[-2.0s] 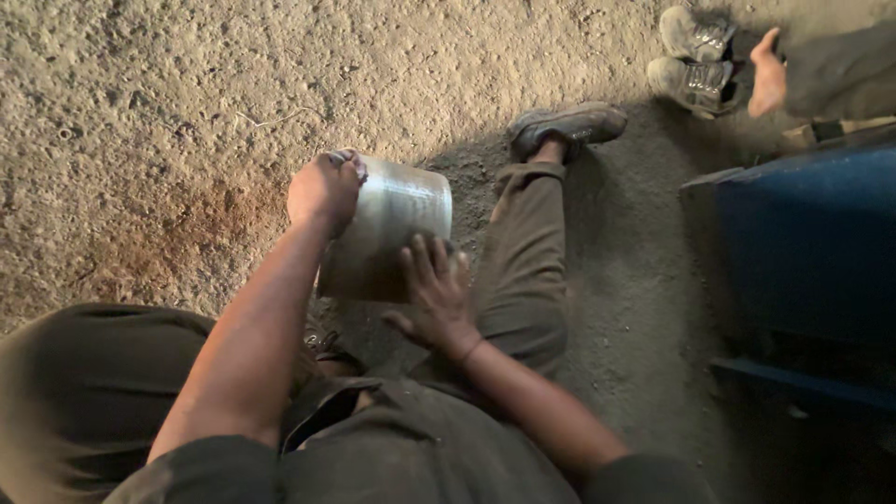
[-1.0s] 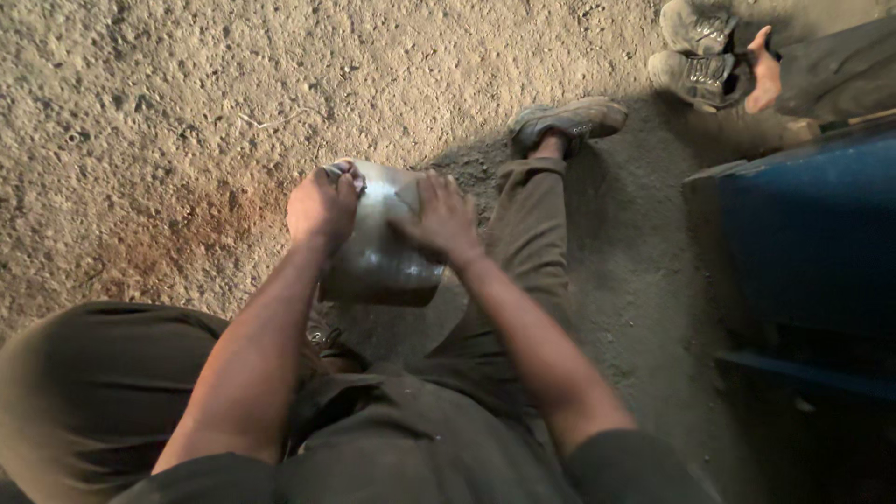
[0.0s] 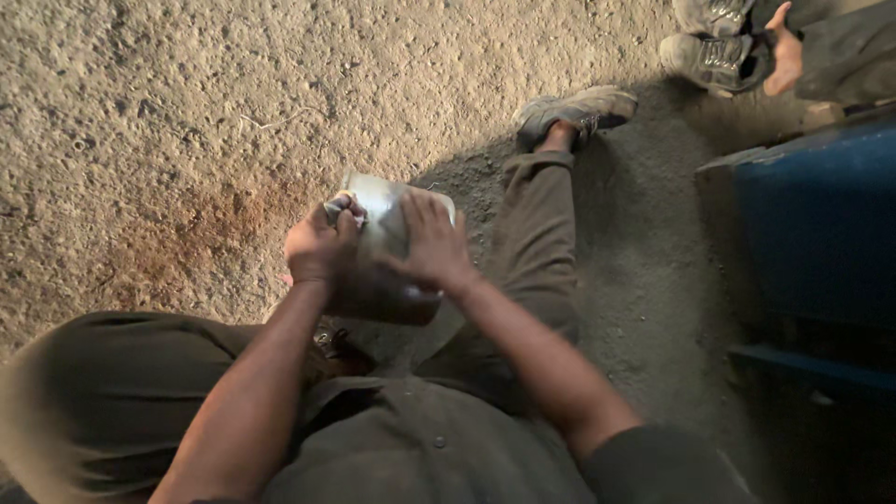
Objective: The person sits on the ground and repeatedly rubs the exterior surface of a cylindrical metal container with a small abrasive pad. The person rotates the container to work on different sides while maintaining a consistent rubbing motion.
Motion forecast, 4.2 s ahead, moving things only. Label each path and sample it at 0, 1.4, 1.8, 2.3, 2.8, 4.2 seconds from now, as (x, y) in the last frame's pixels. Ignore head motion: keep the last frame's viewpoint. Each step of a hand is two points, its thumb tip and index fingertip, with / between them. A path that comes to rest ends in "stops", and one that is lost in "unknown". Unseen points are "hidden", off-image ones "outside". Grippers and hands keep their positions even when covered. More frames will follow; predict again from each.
small abrasive pad: (402, 224) (402, 234) (403, 201) (407, 209) (423, 228) hidden
pinkish cloth rag: (349, 209) (346, 199) (346, 199) (351, 200) (346, 194) (347, 182)
left hand: (346, 213)/(335, 214) (343, 203)/(333, 209) (343, 202)/(334, 204) (349, 203)/(338, 206) (344, 200)/(343, 201) (341, 184)/(343, 191)
right hand: (376, 257)/(408, 192) (385, 269)/(413, 202) (378, 214)/(405, 172) (388, 224)/(420, 180) (396, 248)/(435, 191) (396, 300)/(433, 230)

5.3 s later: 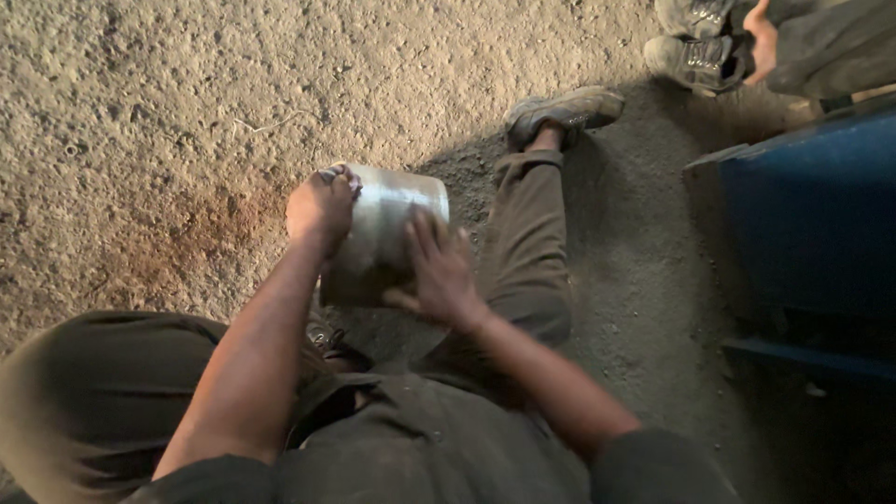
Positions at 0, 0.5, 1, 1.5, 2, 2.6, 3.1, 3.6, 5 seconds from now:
small abrasive pad: hidden (397, 225) (389, 196) (396, 194) (397, 213) (394, 209) (389, 239) hidden (421, 234)
left hand: (341, 177)/(334, 190) (342, 178)/(330, 189) (346, 179)/(341, 185) (348, 186)/(340, 193) (348, 192)/(340, 198) (343, 189)/(339, 198) (343, 179)/(352, 188) (346, 177)/(357, 196) (340, 180)/(349, 194)
right hand: (387, 299)/(415, 226) (381, 266)/(410, 192) (370, 222)/(404, 167) (378, 217)/(407, 182) (374, 247)/(412, 183) (373, 248)/(403, 182) (373, 285)/(399, 207) (362, 311)/(388, 229) (418, 223)/(429, 219)

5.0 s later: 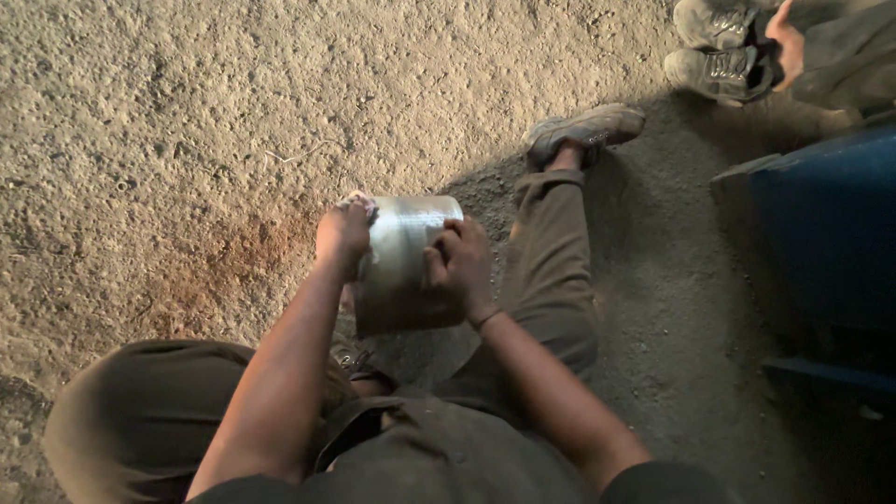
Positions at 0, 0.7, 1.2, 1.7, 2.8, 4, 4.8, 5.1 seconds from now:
small abrasive pad: (433, 260) (439, 273) (439, 270) (444, 239) (451, 245) (455, 290) (434, 243) (450, 294)
right hand: (430, 250)/(440, 246) (437, 250)/(447, 245) (437, 247)/(448, 236) (439, 224)/(455, 213) (444, 228)/(461, 207) (445, 262)/(466, 247) (438, 208)/(468, 195) (451, 261)/(475, 250)

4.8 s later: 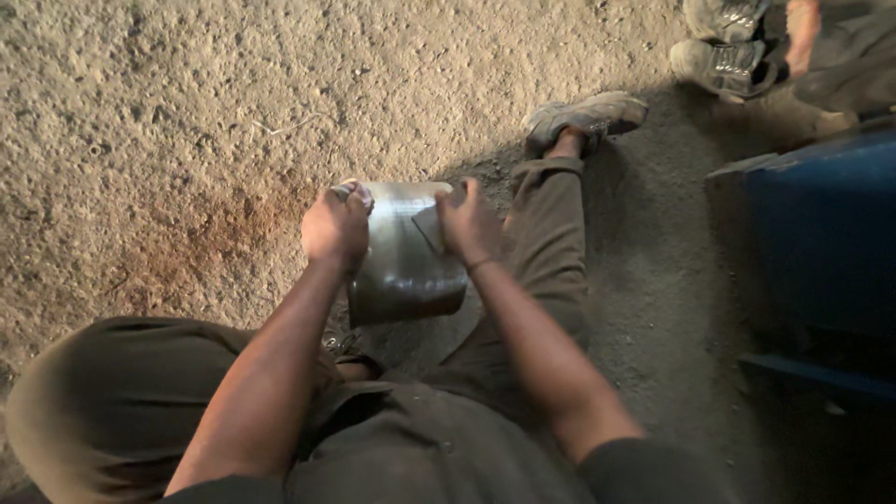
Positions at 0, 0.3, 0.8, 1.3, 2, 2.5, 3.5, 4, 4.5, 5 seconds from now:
small abrasive pad: (431, 225) (446, 278) (444, 266) (435, 225) (438, 267) (431, 231) (418, 211) (430, 223) (439, 247) (428, 281)
pinkish cloth rag: (356, 195) (360, 190) (356, 193) (357, 204) (363, 205) (361, 211) (352, 213) (358, 215) (359, 211) (359, 207)
left hand: (353, 191)/(346, 204) (352, 192)/(346, 201) (355, 195)/(346, 207) (354, 203)/(343, 215) (358, 207)/(346, 219) (357, 211)/(344, 224) (358, 206)/(348, 219) (358, 212)/(344, 224) (359, 209)/(349, 220) (358, 206)/(350, 219)
right hand: (438, 189)/(469, 177) (449, 245)/(474, 235) (444, 239)/(463, 228) (435, 191)/(453, 180) (430, 242)/(449, 239) (426, 204)/(446, 190) (417, 176)/(437, 171) (435, 190)/(448, 192) (440, 218)/(453, 213) (431, 256)/(446, 251)

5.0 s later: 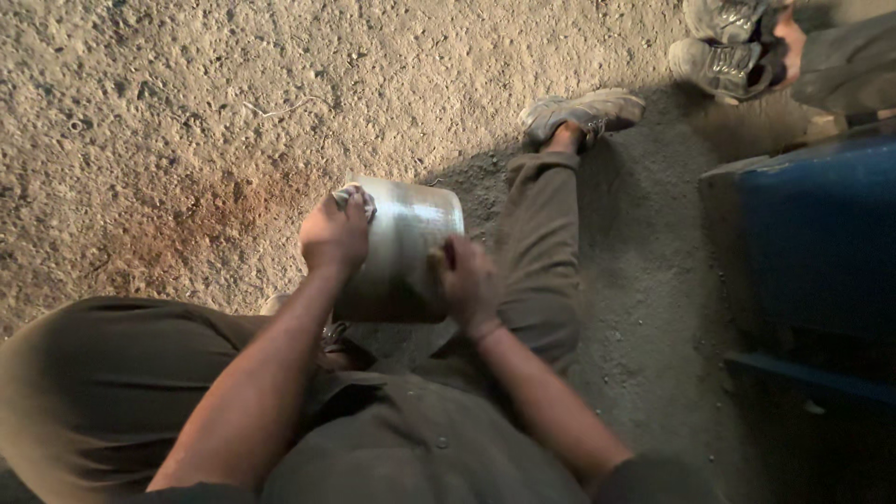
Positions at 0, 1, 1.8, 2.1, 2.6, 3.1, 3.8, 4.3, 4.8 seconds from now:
cylindrical metal pot: (398, 251) (398, 247) (397, 253) (395, 253) (397, 256) (403, 253) (403, 260) (391, 235) (394, 228)
small abrasive pad: (427, 277) (423, 266) (415, 234) (422, 227) (427, 197) (442, 301) (432, 318) (431, 285) (437, 262)
pinkish cloth rag: (357, 199) (358, 185) (358, 204) (356, 204) (346, 208) (368, 185) (321, 190) (298, 277) (350, 253)
left hand: (357, 197)/(347, 210) (355, 175)/(352, 192) (354, 205)/(342, 217) (356, 203)/(342, 211) (348, 204)/(332, 210) (384, 195)/(357, 176) (440, 191)/(396, 194) (327, 221)/(326, 221) (346, 198)/(356, 232)
right hand: (431, 251)/(446, 246) (425, 232)/(442, 228) (417, 206)/(428, 194) (420, 200)/(436, 198) (430, 163)/(442, 169) (435, 278)/(449, 262) (419, 307)/(445, 291) (431, 261)/(450, 254) (441, 231)/(457, 230)

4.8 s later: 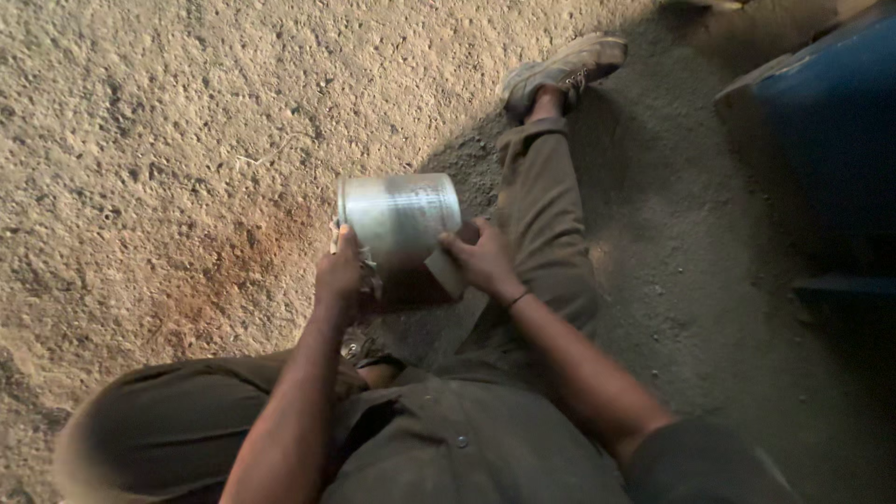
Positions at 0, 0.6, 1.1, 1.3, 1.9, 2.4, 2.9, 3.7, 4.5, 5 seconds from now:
cylindrical metal pot: (399, 242) (411, 268) (411, 264) (410, 260) (409, 257) (407, 257) (408, 257) (409, 258) (408, 262) (406, 265)
small abrasive pad: (447, 266) (468, 263) (449, 251) (436, 249) (430, 272) (432, 258) (445, 237) (449, 234) (444, 214) (434, 213)
pinkish cloth rag: (364, 274) (369, 275) (354, 223) (355, 210) (351, 199) (347, 203) (347, 200) (352, 208) (351, 212) (350, 217)
left hand: (347, 226)/(366, 253) (361, 225)/(365, 252) (363, 218)/(361, 237) (366, 209)/(361, 228) (360, 198)/(358, 214) (358, 203)/(353, 218) (360, 201)/(350, 215) (364, 214)/(352, 220) (364, 217)/(353, 224) (360, 223)/(351, 230)
right hand: (443, 236)/(461, 230) (463, 234)/(486, 223) (438, 217)/(457, 209) (416, 235)/(446, 232) (414, 249)/(442, 242) (416, 241)/(444, 236) (426, 212)/(456, 215) (431, 208)/(463, 202) (426, 185)/(459, 178) (414, 173)/(449, 168)

